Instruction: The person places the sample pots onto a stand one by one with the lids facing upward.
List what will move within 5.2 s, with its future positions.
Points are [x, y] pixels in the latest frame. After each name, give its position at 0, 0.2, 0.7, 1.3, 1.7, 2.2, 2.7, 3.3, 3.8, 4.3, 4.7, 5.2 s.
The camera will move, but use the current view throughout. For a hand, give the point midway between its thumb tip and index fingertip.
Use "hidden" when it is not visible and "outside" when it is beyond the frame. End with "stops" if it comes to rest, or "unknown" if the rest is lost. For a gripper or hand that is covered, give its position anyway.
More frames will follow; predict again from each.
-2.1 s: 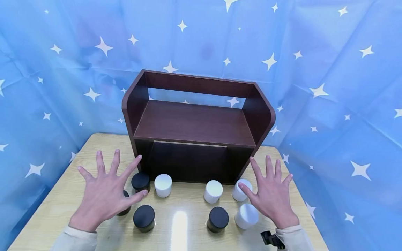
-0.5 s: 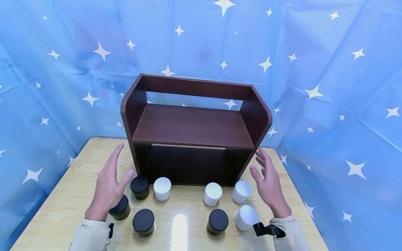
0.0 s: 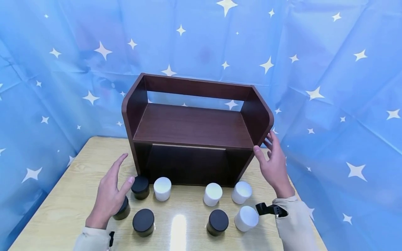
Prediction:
black sample pot: [144, 222] [144, 222] [144, 222] [144, 222] [144, 222] [144, 222] [143, 220] [144, 222] [144, 219] [147, 213] [148, 211] [148, 207]
left hand: [134, 165] [136, 169] [145, 180] [149, 200] [151, 206] [153, 211] [156, 216] [156, 219] [156, 216] [159, 211] [160, 209] [160, 205]
right hand: [267, 137] [266, 131] [269, 120] [268, 107] [266, 102] [264, 103] [263, 104] [263, 105] [264, 105] [267, 104] stops

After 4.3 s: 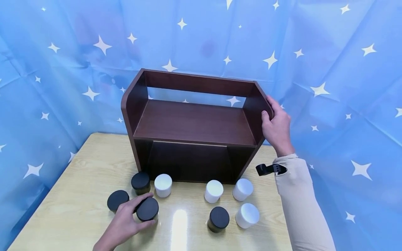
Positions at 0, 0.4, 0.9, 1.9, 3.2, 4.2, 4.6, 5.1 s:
black sample pot: [148, 211] [148, 209] [148, 205] [149, 192] [151, 173] [149, 154] [153, 144] [158, 131]
left hand: [160, 209] [160, 206] [160, 202] [161, 189] [164, 168] [160, 147] [164, 136] [168, 125]

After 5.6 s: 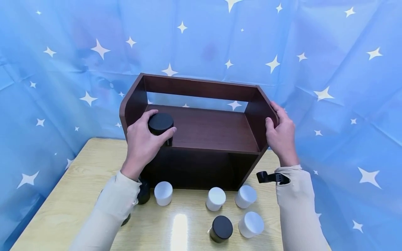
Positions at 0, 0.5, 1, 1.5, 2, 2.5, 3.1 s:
black sample pot: [161, 128] [163, 120] [165, 112] [165, 106] [163, 102] [161, 104] [159, 105]
left hand: [170, 120] [171, 111] [173, 102] [172, 97] [170, 93] [167, 96] [164, 95]

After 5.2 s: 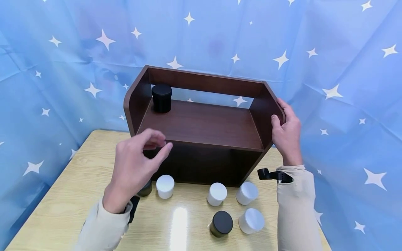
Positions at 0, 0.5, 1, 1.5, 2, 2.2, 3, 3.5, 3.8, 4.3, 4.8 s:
left hand: [173, 145] [155, 172] [133, 190] [129, 198] [129, 197] [127, 198] [127, 201] [127, 201] [128, 201] [129, 200] [136, 197]

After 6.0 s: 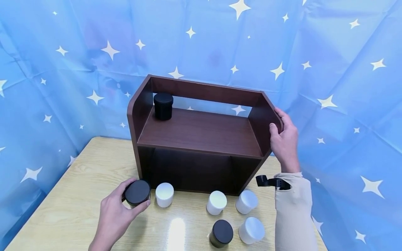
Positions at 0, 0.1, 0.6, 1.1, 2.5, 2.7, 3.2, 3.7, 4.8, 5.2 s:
black sample pot: [137, 194] [138, 193] [140, 186] [143, 181] [147, 158] [149, 152] [153, 140] [161, 130] [162, 120] [163, 120]
left hand: [148, 191] [149, 189] [152, 182] [154, 177] [157, 152] [157, 145] [163, 133] [169, 123] [169, 111] [169, 111]

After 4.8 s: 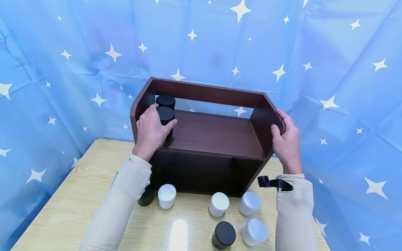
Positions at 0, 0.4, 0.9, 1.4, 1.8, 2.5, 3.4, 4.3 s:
left hand: [171, 113] [171, 113] [171, 112] [179, 110] [187, 122] [180, 159] [150, 185] [151, 192]

